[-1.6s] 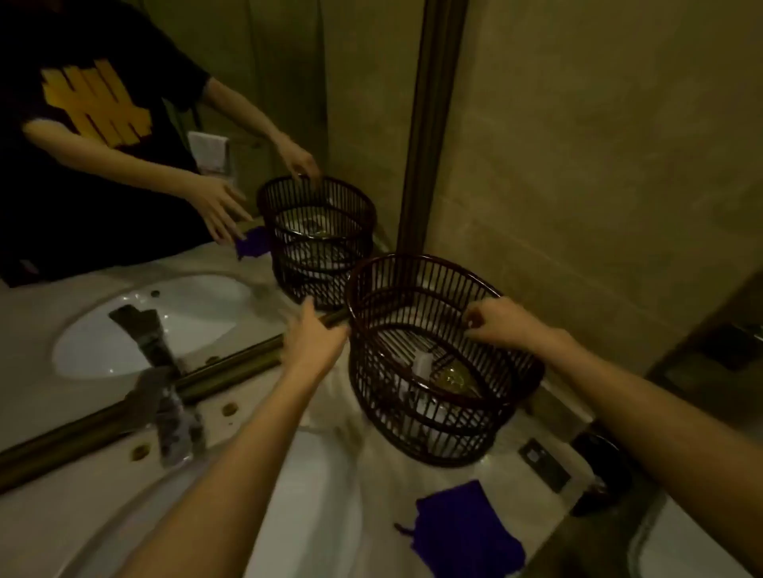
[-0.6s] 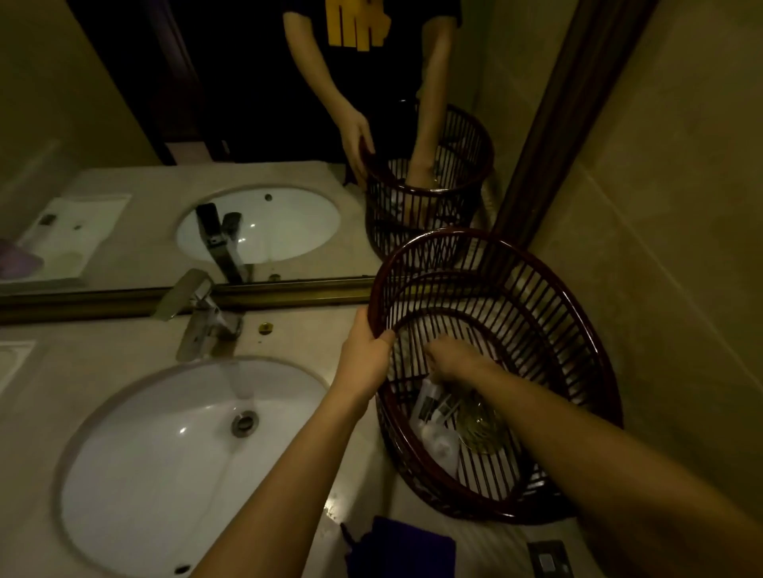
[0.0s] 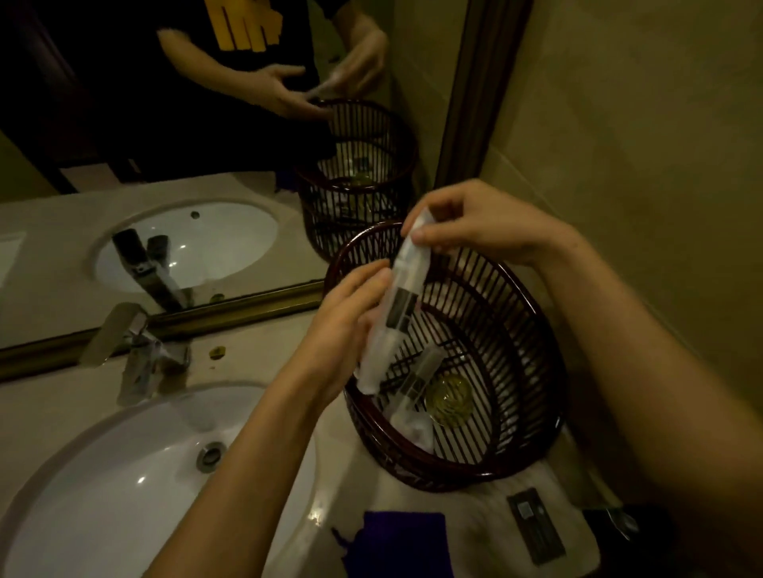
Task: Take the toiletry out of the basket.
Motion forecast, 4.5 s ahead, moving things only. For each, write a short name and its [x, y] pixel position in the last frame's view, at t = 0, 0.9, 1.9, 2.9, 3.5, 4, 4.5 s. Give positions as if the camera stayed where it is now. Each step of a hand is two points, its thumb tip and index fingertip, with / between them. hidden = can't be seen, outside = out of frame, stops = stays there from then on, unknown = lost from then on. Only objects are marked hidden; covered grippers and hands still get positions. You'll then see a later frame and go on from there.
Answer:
wrapped toothbrush packet: [397, 307] [361, 332] [362, 332] [365, 329] [366, 328] [367, 328] [355, 298]
wrapped comb packet: [414, 386] [405, 383] [416, 296] [339, 343] [340, 344] [340, 342] [330, 353]
small square white sachet: [415, 430] [415, 430] [415, 430] [415, 430] [411, 417] [415, 250] [326, 335]
left hand: [392, 278]/[395, 264] [366, 306]/[373, 289] [336, 298]/[374, 300] [359, 334]/[384, 303] [333, 297]/[378, 306] [328, 293]/[376, 303] [335, 315]/[382, 306]
right hand: [415, 235]/[406, 234] [431, 362]/[437, 328] [410, 224]/[409, 218] [423, 424]/[415, 403] [406, 415]/[390, 397] [437, 244]/[430, 240] [334, 367]/[327, 347]

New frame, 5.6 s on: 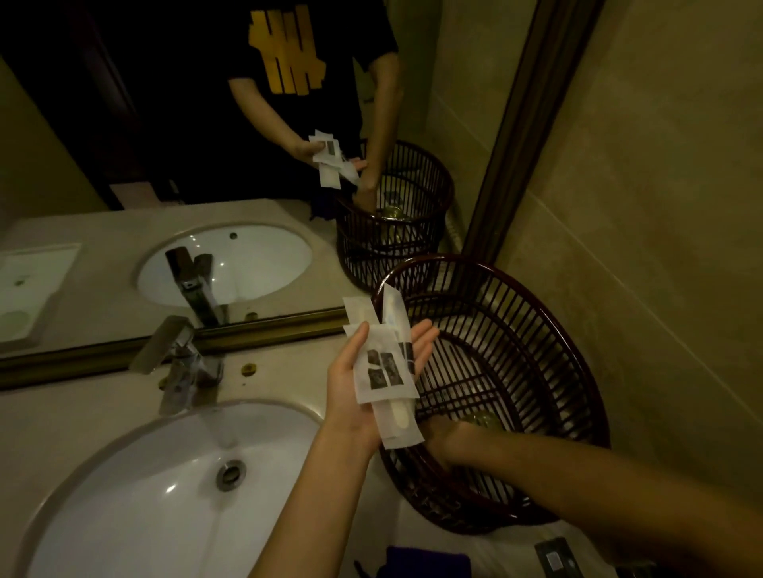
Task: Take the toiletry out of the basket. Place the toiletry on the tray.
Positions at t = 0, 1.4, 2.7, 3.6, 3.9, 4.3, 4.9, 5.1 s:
wrapped toothbrush packet: [401, 340] [402, 337] [274, 351] outside outside outside outside outside
wrapped comb packet: [383, 375] [381, 373] [264, 392] outside outside outside outside outside
small square white sachet: [381, 364] [385, 366] [258, 390] outside outside outside outside outside
small round white soap: hidden [385, 356] [265, 371] outside outside outside outside outside
yellow glass cup: [482, 424] [482, 424] [401, 332] outside outside outside outside outside
left hand: [379, 328]/[416, 332] [395, 356]/[411, 327] [271, 369]/[296, 329] outside outside outside outside outside
right hand: [439, 462]/[425, 438] [458, 344]/[463, 335] [411, 329]/[425, 284] outside outside outside outside outside

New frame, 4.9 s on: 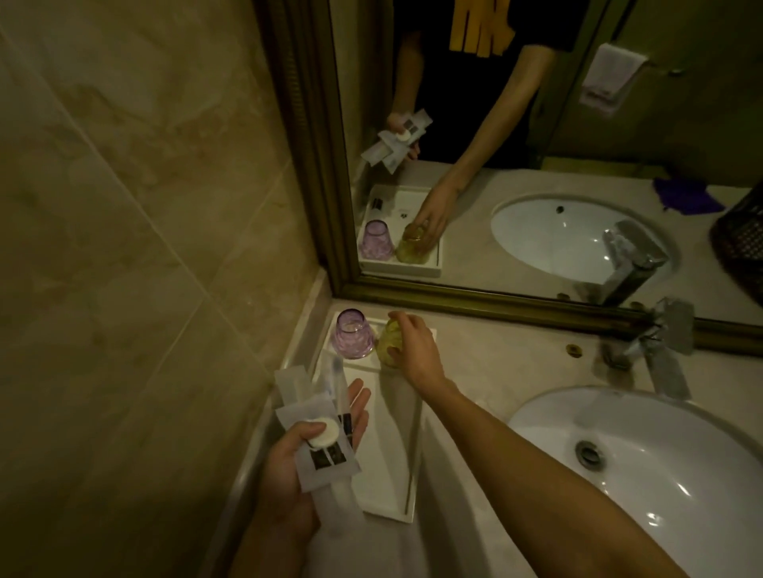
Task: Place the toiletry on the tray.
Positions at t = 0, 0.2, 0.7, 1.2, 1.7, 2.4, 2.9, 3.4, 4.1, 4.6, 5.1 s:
wrapped toothbrush packet: [340, 405] [353, 391] [387, 403] [360, 430] [352, 416] [331, 447] stops
wrapped comb packet: [318, 450] [333, 432] [321, 453] [284, 501] [308, 490] [360, 471] [330, 451] [326, 452] [326, 432] [332, 436] [360, 430]
small square white sachet: [321, 446] [335, 429] [324, 456] [287, 504] [307, 495] [378, 443] [399, 441] [398, 404] stops
small round white soap: [323, 431] [339, 416] [330, 444] [295, 489] [317, 479] [402, 423] [423, 425] [413, 453] [399, 494] stops
left hand: [326, 425]/[343, 395] [343, 413]/[357, 386] [334, 439]/[358, 407] [297, 482]/[325, 445] [317, 473]/[346, 440] [370, 421]/[394, 416] [342, 424]/[364, 407] [336, 427]/[359, 412] [333, 404]/[358, 393] [341, 407]/[368, 399] [337, 406]/[355, 400]
right hand: [391, 354]/[391, 316] [391, 335]/[401, 319] [404, 359]/[407, 366] [372, 392]/[377, 397] [366, 426]/[359, 419] [386, 434]/[398, 432] [410, 432]/[423, 435] [427, 386]/[426, 401] [397, 484]/[398, 468] [387, 448]/[388, 452] [368, 445]/[369, 456]

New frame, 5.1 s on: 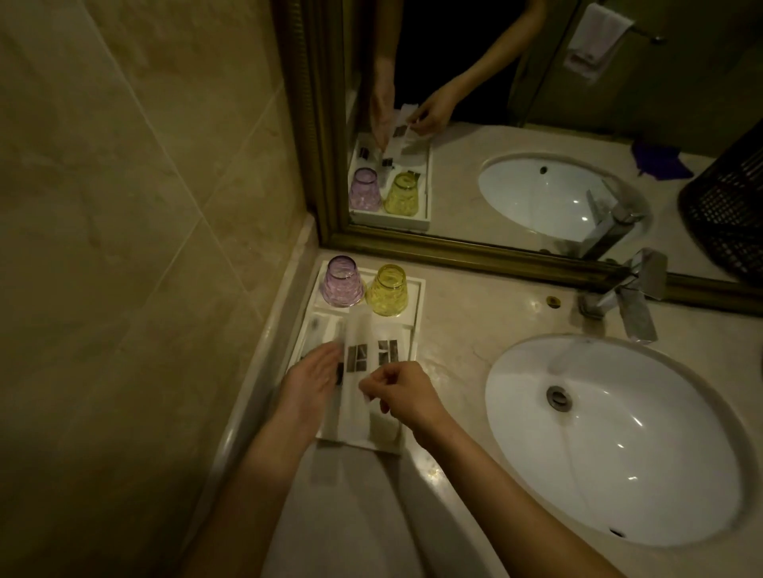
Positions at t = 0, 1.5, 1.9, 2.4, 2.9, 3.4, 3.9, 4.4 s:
left hand: [330, 349]/[347, 344] [359, 444]/[348, 397] [408, 408]/[391, 365] [358, 414]/[359, 369] [352, 420]/[330, 378] [362, 429]/[350, 385] [398, 446]/[396, 408] [382, 439]/[383, 398]
right hand: [363, 385]/[364, 394] [380, 363]/[363, 329] [409, 361]/[394, 332] [399, 354]/[394, 330] [368, 357]/[364, 338] [400, 347]/[393, 326] [402, 356]/[395, 344] [398, 340]/[394, 312]

